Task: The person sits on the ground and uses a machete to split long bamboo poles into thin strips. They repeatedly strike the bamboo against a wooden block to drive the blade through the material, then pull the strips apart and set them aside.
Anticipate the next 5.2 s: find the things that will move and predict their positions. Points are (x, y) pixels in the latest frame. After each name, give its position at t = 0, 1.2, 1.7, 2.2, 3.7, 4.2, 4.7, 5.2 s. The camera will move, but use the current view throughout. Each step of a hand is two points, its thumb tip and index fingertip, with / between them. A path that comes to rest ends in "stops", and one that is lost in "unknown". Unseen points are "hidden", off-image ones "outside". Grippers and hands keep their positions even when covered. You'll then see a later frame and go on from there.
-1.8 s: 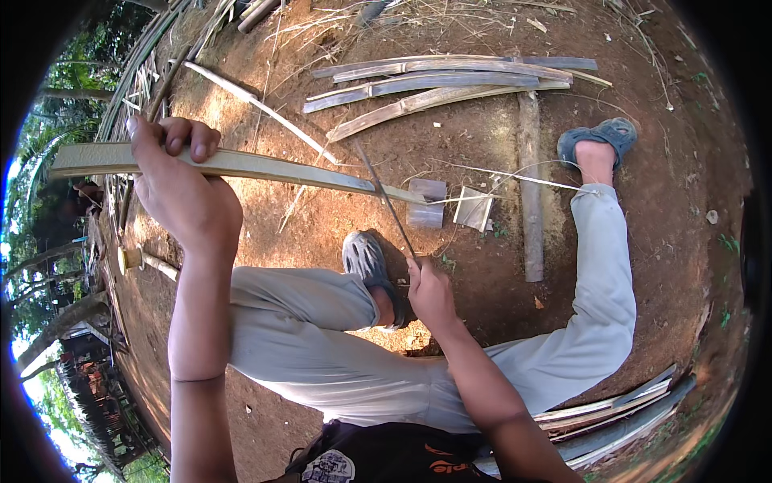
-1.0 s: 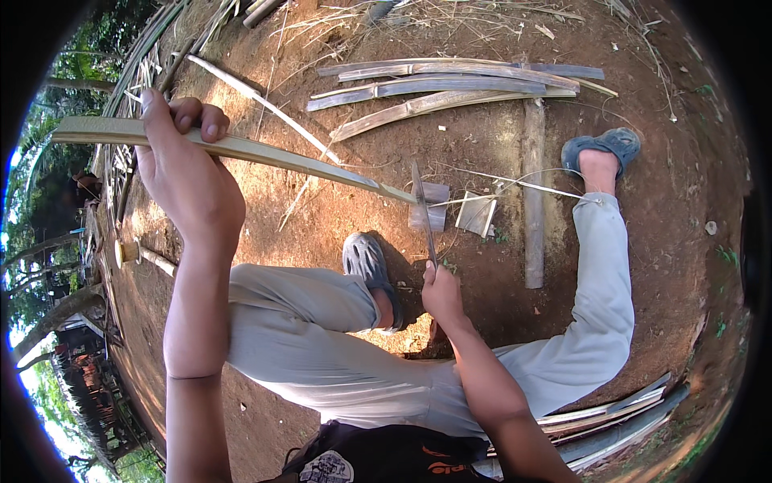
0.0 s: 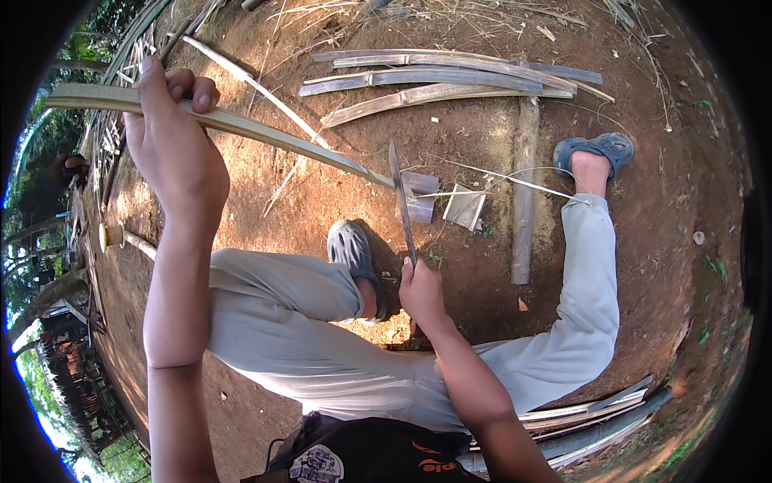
split bamboo slat: (259, 132) (255, 130) (246, 133) (268, 164) (241, 145) (246, 137) (235, 136) (223, 141)
machete: (404, 215) (414, 216) (423, 222) (425, 228) (423, 223) (421, 225) (417, 226) (456, 218)
left hand: (150, 66)/(166, 84) (155, 57)/(168, 76) (164, 54)/(169, 90) (165, 46)/(178, 74) (138, 59)/(158, 97) (143, 63)/(164, 105) (142, 63)/(159, 107) (91, 93)/(110, 122)
right hand: (406, 261)/(410, 268) (417, 258)/(419, 270) (422, 257)/(427, 268) (422, 266)/(427, 279) (421, 256)/(425, 269) (420, 263)/(424, 275) (416, 266)/(422, 279) (446, 255)/(447, 265)

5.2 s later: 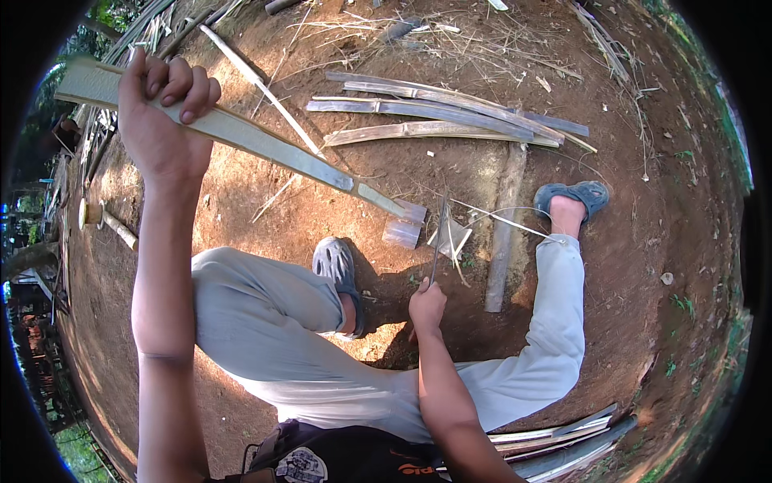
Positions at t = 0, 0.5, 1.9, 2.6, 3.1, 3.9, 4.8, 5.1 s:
split bamboo slat: (259, 141) (280, 161) (449, 212) (384, 184) (357, 335) (264, 189) (297, 200) (287, 221)
machete: (437, 248) (416, 223) (426, 225) (491, 215) (445, 207) (371, 171) (337, 198) (309, 214)
left hand: (141, 51)/(154, 90) (173, 23)/(182, 71) (410, 284)/(394, 289) (274, 250)/(286, 264) (231, 431)/(259, 413) unknown
right hand: (425, 280)/(424, 290) (395, 278)/(403, 277) (434, 254)/(414, 261) (433, 258)/(447, 248) (413, 265)/(422, 249) (365, 238)/(382, 208) (377, 314)/(378, 278) (355, 332)/(360, 296)

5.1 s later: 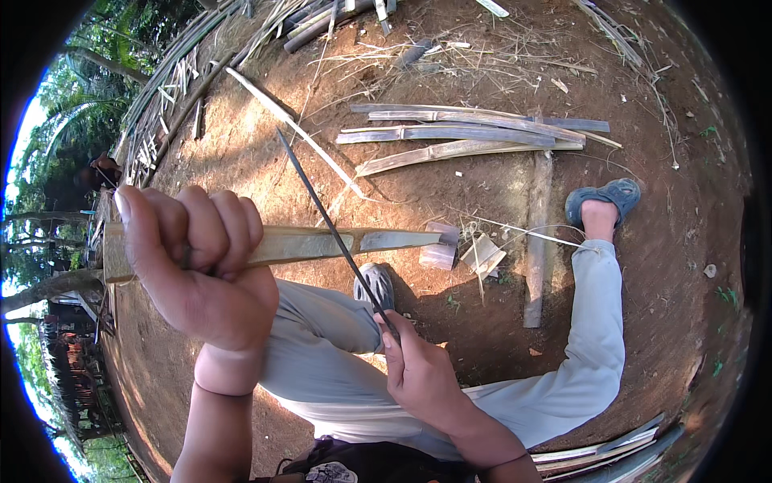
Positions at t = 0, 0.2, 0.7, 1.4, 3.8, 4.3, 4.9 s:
split bamboo slat: (296, 244) (309, 246) (331, 258) (349, 267) hidden (327, 219) (282, 201)
machete: (338, 239) (306, 249) (406, 233) (384, 237) (435, 259) (435, 249) (422, 248)
left hand: (128, 191)/(173, 255) (127, 209)/(181, 271) (125, 260)/(193, 316) (130, 310)/(206, 355) unknown
right hand: (384, 346)/(388, 313) (384, 351)/(390, 320) (417, 314)/(418, 301) (414, 320)/(412, 312) (426, 304)/(429, 304) (435, 302)/(438, 306) (429, 307)/(429, 304)

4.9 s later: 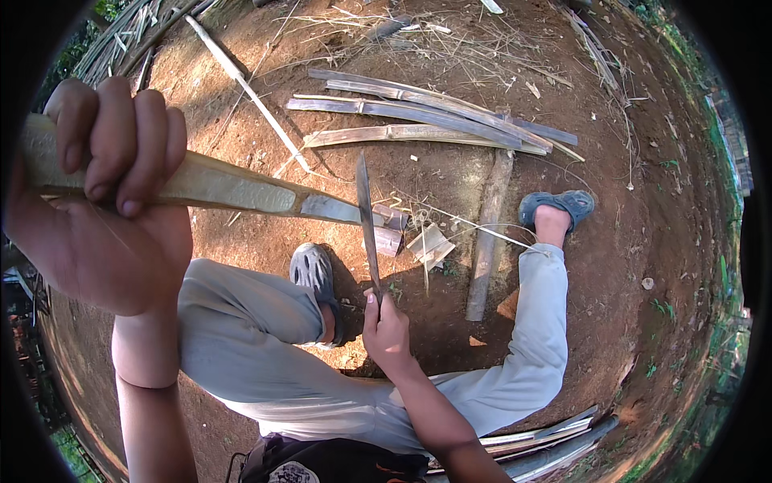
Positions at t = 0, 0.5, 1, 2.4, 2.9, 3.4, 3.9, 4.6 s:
split bamboo slat: (235, 188) (229, 178) (238, 175) (205, 151) (180, 141) (181, 141) (182, 152) (272, 176)
machete: (369, 235) (365, 237) (374, 242) (392, 250) (398, 249) (402, 243) (400, 245) (391, 240)
right hand: (373, 300)/(373, 296) (376, 295)/(376, 293) (375, 289)/(374, 289) (379, 289)/(389, 285) (385, 285)/(392, 283) (391, 278)/(392, 284) (389, 280)/(392, 285) (374, 275)/(377, 281)

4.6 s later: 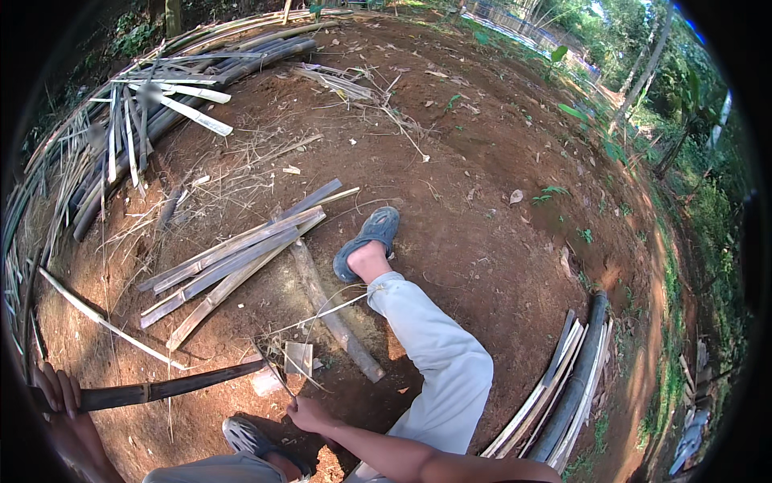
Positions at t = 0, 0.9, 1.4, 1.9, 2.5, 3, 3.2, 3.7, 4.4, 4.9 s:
split bamboo slat: (139, 394) (108, 416) (92, 447) (94, 430) (108, 420) (114, 420) (108, 412) (106, 409) (108, 394) (130, 391)
machete: (276, 373) (154, 398) (199, 377) (201, 372) (187, 389) (217, 383) (269, 371) (279, 371) (292, 371) (278, 335)
right hand: (286, 406)/(295, 408) (229, 466)/(224, 456) (245, 434)/(251, 442) (250, 426)/(254, 425) (256, 443)/(258, 439) (269, 424)/(273, 423) (293, 401)/(302, 405) (302, 399)/(311, 401) (311, 397)/(320, 402) (281, 385)/(285, 365)

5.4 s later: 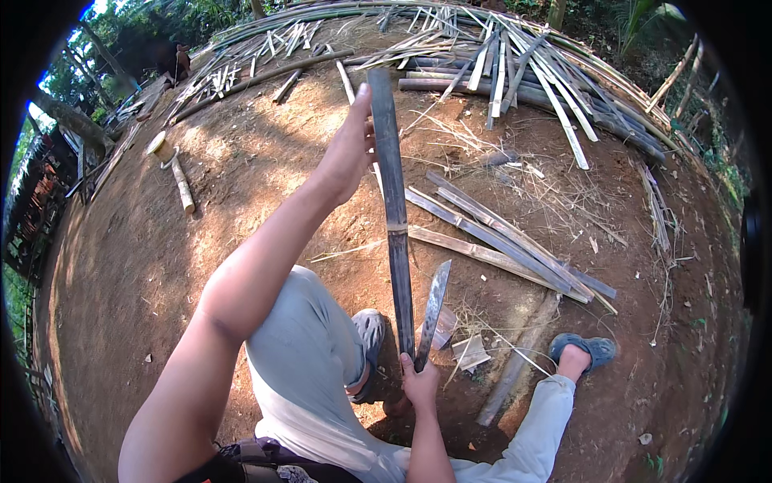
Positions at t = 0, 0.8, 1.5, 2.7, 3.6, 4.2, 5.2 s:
split bamboo slat: (396, 217) (488, 183) (483, 230) (479, 361) (485, 333) (456, 359) (446, 345)
machete: (431, 316) (475, 315) (498, 323) (507, 310) (527, 314) (509, 314) (511, 311)
left hand: (365, 88)/(395, 119) (484, 229)/(478, 236) (490, 225)/(481, 238) (468, 378)/(461, 386) (458, 377)/(463, 361) (441, 397)/(436, 380) (466, 364)/(466, 348)
right hand: (403, 356)/(408, 368) (438, 353)/(437, 351) (449, 365)/(441, 364) (494, 364)/(498, 374) (516, 358)/(513, 370) (493, 362)/(496, 373) (494, 355)/(501, 351)

